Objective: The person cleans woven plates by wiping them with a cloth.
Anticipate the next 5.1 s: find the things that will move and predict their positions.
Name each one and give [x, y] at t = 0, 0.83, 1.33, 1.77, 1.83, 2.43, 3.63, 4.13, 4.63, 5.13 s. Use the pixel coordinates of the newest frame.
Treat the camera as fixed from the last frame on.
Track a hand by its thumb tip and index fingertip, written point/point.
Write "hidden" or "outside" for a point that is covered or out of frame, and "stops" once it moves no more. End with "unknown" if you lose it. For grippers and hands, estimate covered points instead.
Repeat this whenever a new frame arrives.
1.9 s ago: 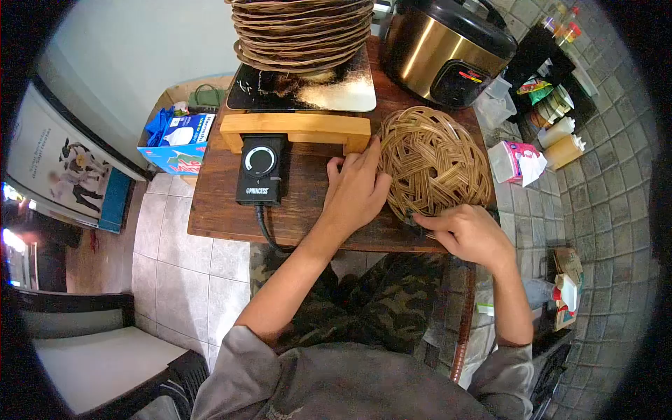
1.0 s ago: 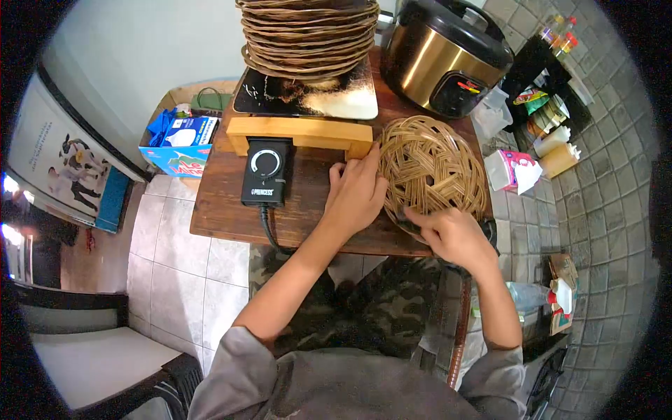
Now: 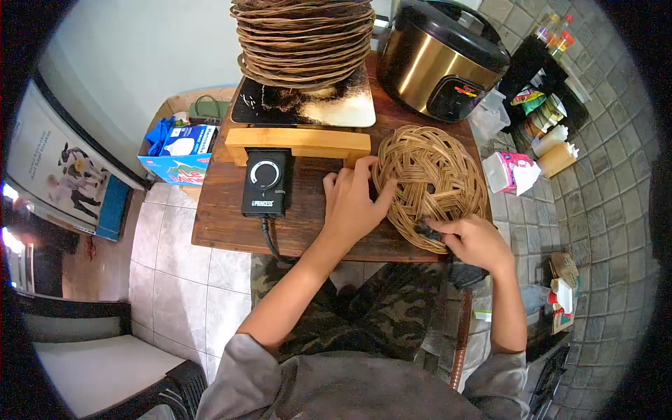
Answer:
round woven rattan plate: [430, 187] [431, 188] [430, 189] [430, 194] [434, 200] [436, 205] [436, 206] [432, 200] [443, 192] [439, 193]
dark striped cloth: [464, 269] [450, 275] [445, 268] [548, 208] [545, 201] [521, 185] [489, 200] [483, 174] [486, 184] [480, 170]
left hand: [390, 188]/[373, 158] [385, 193]/[376, 158] [385, 193]/[375, 157] [383, 190]/[373, 165] [383, 189]/[372, 169] [381, 185]/[369, 190] [412, 264]/[390, 239] [436, 265]/[419, 257] [413, 202]/[410, 184] [413, 241]/[405, 194]
right hand: [452, 236]/[434, 222] [434, 240]/[413, 226] [459, 255]/[438, 244] [636, 155]/[629, 123] [642, 131]/[630, 100] [563, 87]/[557, 81] [417, 172]/[424, 164] [416, 180]/[422, 172] [431, 227]/[432, 215] [439, 198]/[441, 189]

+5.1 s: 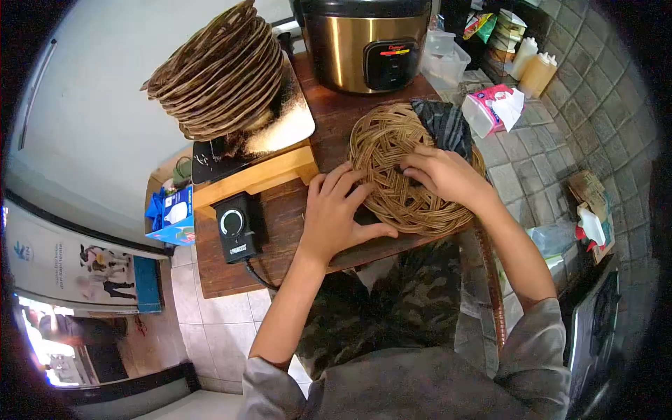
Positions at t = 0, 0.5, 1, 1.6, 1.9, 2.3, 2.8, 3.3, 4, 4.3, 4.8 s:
right hand: [411, 175]/[410, 164] [407, 175]/[406, 168] [409, 189]/[408, 182] [415, 168]/[411, 161] [410, 192]/[402, 186] [415, 169]/[408, 162] [408, 167]/[405, 157] [393, 176]/[394, 167] [395, 159]/[398, 151] [396, 161]/[398, 151] [458, 108]/[458, 108]

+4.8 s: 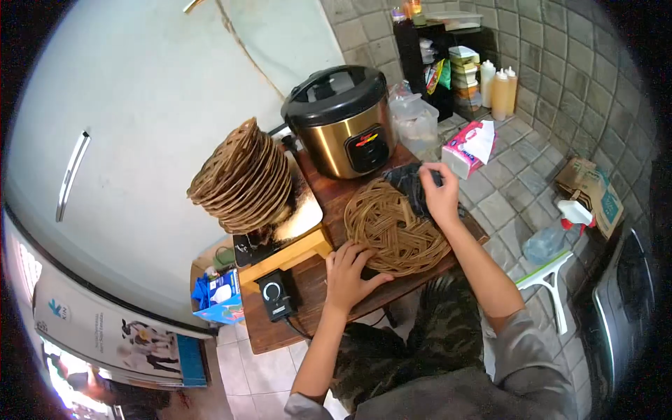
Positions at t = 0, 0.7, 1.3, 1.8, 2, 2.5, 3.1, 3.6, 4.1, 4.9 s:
round woven rattan plate: [397, 227] [404, 236] [395, 237] [395, 238] [391, 236] stops
dark striped cloth: [413, 185] [399, 193] [417, 194] [414, 195] [413, 201] [412, 202] [409, 198] [407, 201] stops
left hand: [391, 277]/[371, 252] [435, 284]/[405, 275] [386, 287]/[369, 263] stops
right hand: [421, 169]/[422, 169] [408, 209]/[408, 202] [400, 230]/[399, 224] [399, 232]/[399, 226] [394, 251]/[394, 245] [388, 253]/[388, 246] [389, 243]/[385, 233] [382, 242]/[382, 234] [383, 239]/[382, 232] [392, 251]/[390, 244]

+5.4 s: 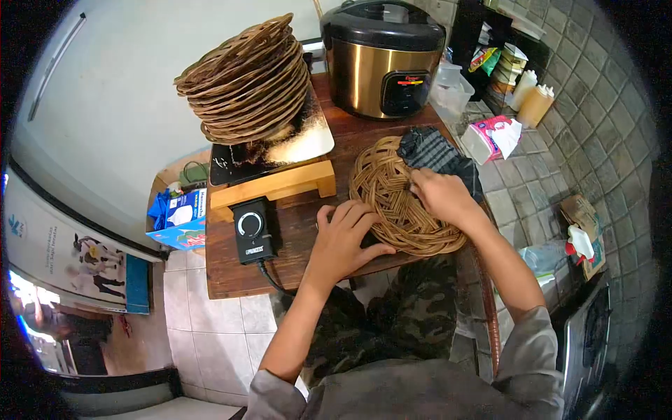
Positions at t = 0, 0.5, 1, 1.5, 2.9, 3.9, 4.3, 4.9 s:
dark striped cloth: [438, 157] [441, 165] [448, 161] [510, 156] [466, 186] stops
right hand: [413, 195]/[417, 188] [406, 216]/[408, 208] [491, 98]/[494, 98] [536, 29]/[534, 28] [395, 178]/[397, 171] [395, 177]/[397, 168] stops

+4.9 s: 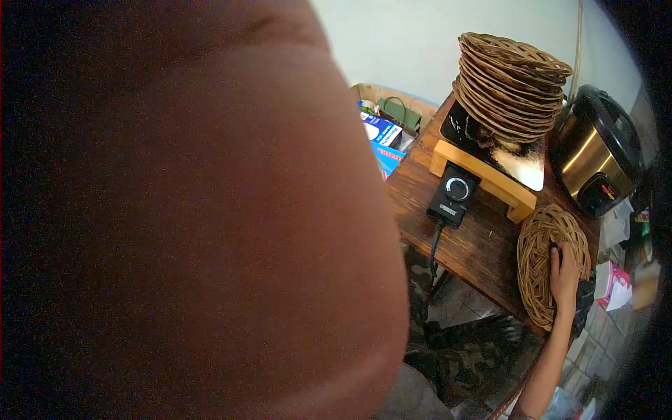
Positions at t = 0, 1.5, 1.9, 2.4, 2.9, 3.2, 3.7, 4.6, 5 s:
dark striped cloth: [584, 301] [584, 300] [591, 295] [591, 289] [590, 295] [587, 299] [593, 290] [586, 299] [590, 287]
right hand: [554, 250]/[560, 243] [554, 252]/[559, 246] [561, 251]/[566, 244] [559, 258]/[562, 253] [553, 255]/[556, 246] [550, 259]/[553, 253] [557, 267]/[560, 260] [546, 245]/[550, 238] [562, 266]/[568, 260]

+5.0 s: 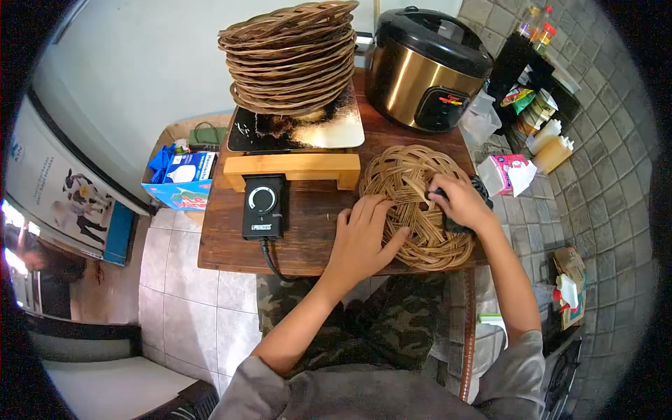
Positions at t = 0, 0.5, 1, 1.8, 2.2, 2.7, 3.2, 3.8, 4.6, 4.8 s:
round woven rattan plate: [417, 207] [417, 206] [422, 208] [433, 220] [433, 220] [432, 219] [437, 220] [435, 220] [476, 232] [507, 242]
dark striped cloth: [478, 196] [486, 202] [485, 203] [473, 232] [485, 205] [487, 218] [479, 140] [428, 158] stops
left hand: [404, 230]/[388, 203] [396, 240]/[391, 222] [399, 243]/[395, 230] [401, 244]/[400, 231] [405, 243]/[402, 231] [409, 240]/[402, 227] [416, 253]/[404, 232] [417, 262]/[409, 232] [412, 242]/[394, 210] [409, 242]/[397, 214]
right hand: [432, 197]/[435, 188] [410, 180]/[410, 172] [416, 183]/[419, 177] [454, 209]/[458, 203] [451, 221]/[454, 215] [457, 249]/[459, 242] [464, 47]/[465, 42] [477, 193]/[483, 180] [526, 262]/[528, 242] [552, 271]/[552, 257]

